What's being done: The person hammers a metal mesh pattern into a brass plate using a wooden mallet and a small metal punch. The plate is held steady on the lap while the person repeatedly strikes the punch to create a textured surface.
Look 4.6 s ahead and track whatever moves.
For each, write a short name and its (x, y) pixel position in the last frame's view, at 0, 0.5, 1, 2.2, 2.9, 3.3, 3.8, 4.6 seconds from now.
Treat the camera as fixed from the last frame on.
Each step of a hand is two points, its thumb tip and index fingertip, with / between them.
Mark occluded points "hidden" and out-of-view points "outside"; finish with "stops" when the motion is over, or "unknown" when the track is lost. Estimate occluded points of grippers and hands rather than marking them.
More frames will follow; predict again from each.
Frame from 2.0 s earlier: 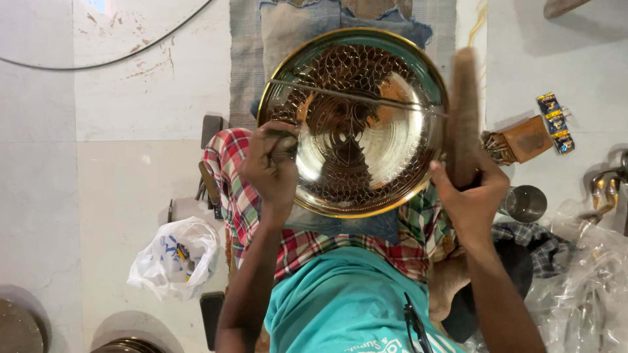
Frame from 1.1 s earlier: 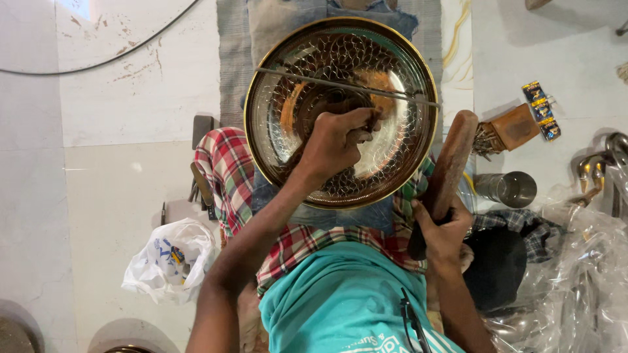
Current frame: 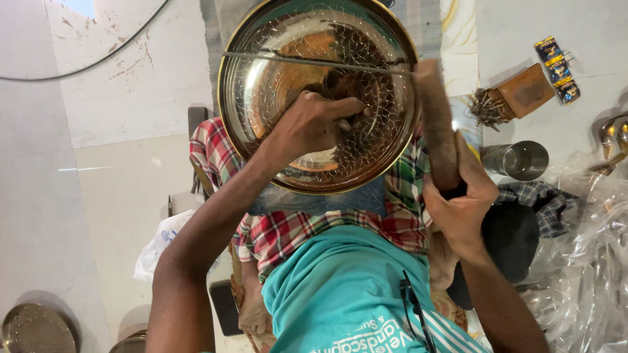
wooden mallet stick: (440, 137) (423, 146) (415, 156) (442, 130) (421, 99) (446, 157) (437, 123) (425, 130)
small metal punch: (355, 114) (352, 115) hidden (365, 105) (344, 113) (365, 114) (360, 112) (352, 108)
left hand: (335, 119)/(360, 113) (332, 121)/(354, 112) (331, 130)/(346, 123) (345, 117)/(363, 105) (332, 119)/(345, 104) (346, 125)/(368, 111) (335, 129)/(343, 111) (336, 127)/(355, 104)
right hand: (432, 177)/(450, 135) (426, 176)/(443, 132) (423, 181)/(437, 134) (448, 166)/(455, 118) (442, 138)/(414, 89) (433, 179)/(460, 143) (445, 142)/(430, 87) (427, 160)/(441, 117)

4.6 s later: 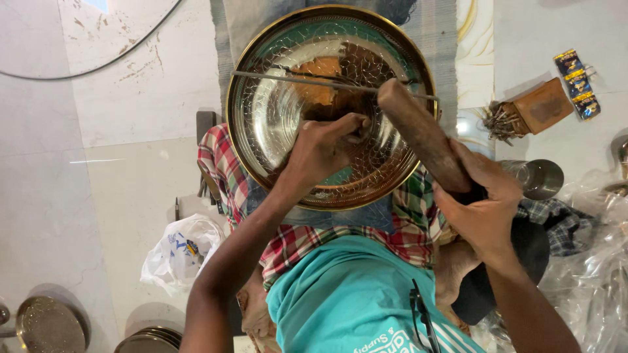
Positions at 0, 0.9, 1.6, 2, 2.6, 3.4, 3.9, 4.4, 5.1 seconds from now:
wooden mallet stick: (438, 153) (457, 133) (445, 161) (438, 150) (447, 139) (427, 154) (429, 147) (435, 180) (411, 144)
small metal punch: (363, 126) hidden (371, 137) (363, 134) (361, 134) (358, 134) (362, 138) (366, 144) (310, 133)
left hand: (346, 144)/(366, 123) (335, 149)/(335, 126) (348, 148)/(369, 132) (342, 147)/(364, 128) (338, 153)/(336, 130) (340, 148)/(357, 137) (343, 155)/(345, 145) (347, 152)/(371, 140) (320, 145)/(322, 132)
right hand: (439, 184)/(456, 142) (448, 157)/(396, 110) (441, 189)/(462, 151) (446, 177)/(448, 130) (438, 167)/(395, 112) (441, 183)/(436, 134) (430, 163)/(395, 120) (429, 207)/(446, 170) (426, 182)/(415, 126)

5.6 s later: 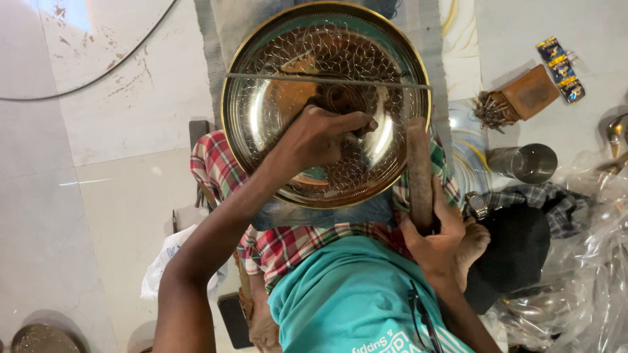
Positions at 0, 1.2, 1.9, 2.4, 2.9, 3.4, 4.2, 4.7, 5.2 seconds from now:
wooden mallet stick: (421, 186) (433, 211) (452, 173) (447, 136) (434, 149) (436, 181) (429, 179) (428, 178) (420, 201)
small metal punch: (367, 126) (373, 157) (367, 134) (330, 122) (367, 130) (373, 140) (367, 134) (370, 141) (371, 164)
left hand: (342, 137)/(373, 123) (367, 151)/(376, 163) (339, 139)/(369, 129) (326, 134)/(335, 128) (338, 138)/(369, 125) (339, 140)/(374, 134) (342, 140)/(366, 130) (347, 144)/(374, 136) (366, 160)/(364, 162)
right hand: (403, 213)/(436, 174) (413, 227)/(438, 205) (432, 204)/(457, 169) (452, 165)/(420, 111) (420, 190)/(443, 141) (426, 208)/(446, 169) (420, 207)/(449, 169) (428, 207)/(444, 170) (425, 224)/(446, 205)

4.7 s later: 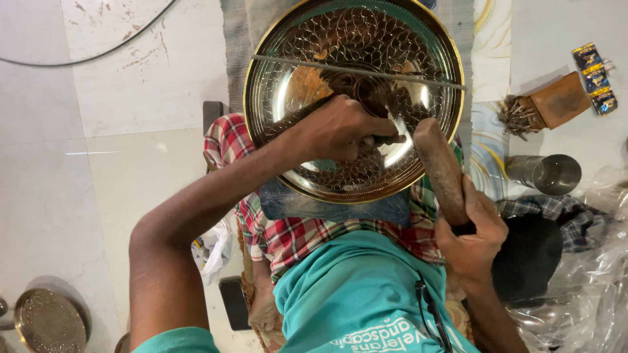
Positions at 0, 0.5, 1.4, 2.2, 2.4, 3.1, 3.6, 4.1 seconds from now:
wooden mallet stick: (446, 181) (432, 203) (456, 143) (453, 172) (456, 180) (431, 204) (448, 211) (438, 201)
small metal punch: (391, 139) (389, 162) (356, 131) (380, 136) (387, 141) (384, 160) (382, 155) (382, 153)
left hand: (366, 140)/(396, 135) (385, 158)/(382, 160) (351, 138)/(361, 125) (354, 147)/(384, 130) (362, 144)/(395, 136) (368, 157)/(378, 158) (363, 146)/(392, 153) (368, 153)/(382, 157)
right hand: (443, 211)/(464, 175) (435, 227)/(459, 210) (461, 158)/(459, 101) (436, 201)/(467, 161) (447, 204)/(479, 174) (426, 230)/(451, 207) (434, 216)/(456, 205) (427, 231)/(457, 202)

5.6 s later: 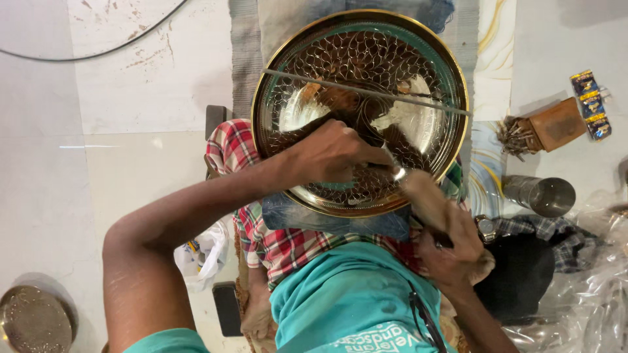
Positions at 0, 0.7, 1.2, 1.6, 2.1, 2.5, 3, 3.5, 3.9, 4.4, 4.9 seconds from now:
wooden mallet stick: (432, 208) (449, 154) (441, 188) (436, 210) (437, 215) (472, 212) (464, 186) (399, 142) (393, 138) (389, 137) (393, 125)
small metal punch: (384, 167) (350, 149) (379, 142) (383, 164) (381, 168) (337, 111) (327, 113) (315, 137) (320, 134) (329, 136) (337, 138)
left hand: (361, 155)/(394, 162) (344, 168)/(346, 138) (351, 160)/(381, 140) (350, 162)/(390, 156) (349, 165)/(395, 167) (341, 116)/(345, 104) (341, 130)/(336, 110) (324, 141)/(312, 129) (327, 143)/(325, 125) (328, 155)/(331, 132) (335, 157)/(337, 133)
right hand: (430, 227)/(452, 203) (448, 175)/(429, 119) (421, 219)/(452, 177) (421, 235)/(453, 203) (423, 242)/(455, 217) (426, 237)/(454, 213) (430, 214)/(439, 204) (419, 180)/(410, 113) (410, 169)/(394, 108) (412, 161)/(371, 111) (413, 151)/(369, 95)

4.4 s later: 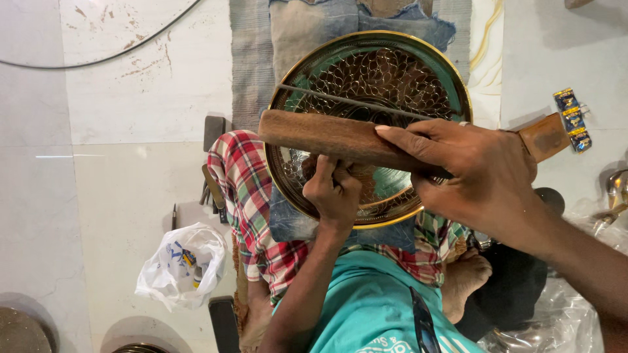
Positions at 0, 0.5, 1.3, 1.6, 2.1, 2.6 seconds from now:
wooden mallet stick: (402, 152) (407, 141) (437, 167) (422, 192) (445, 227) (459, 190)
small metal punch: (337, 149) (345, 151) (368, 158) (375, 160) (388, 169) (383, 158)
left hand: (336, 168)/(339, 146) (343, 170)/(346, 146) (344, 162)/(370, 144) (357, 156)/(370, 158) (376, 161)/(388, 162) (368, 161)/(384, 152)
right hand: (423, 175)/(386, 127) (424, 165)/(386, 113) (449, 194)/(448, 152) (427, 230)/(448, 191) (421, 247)/(456, 225) (438, 222)/(474, 188)

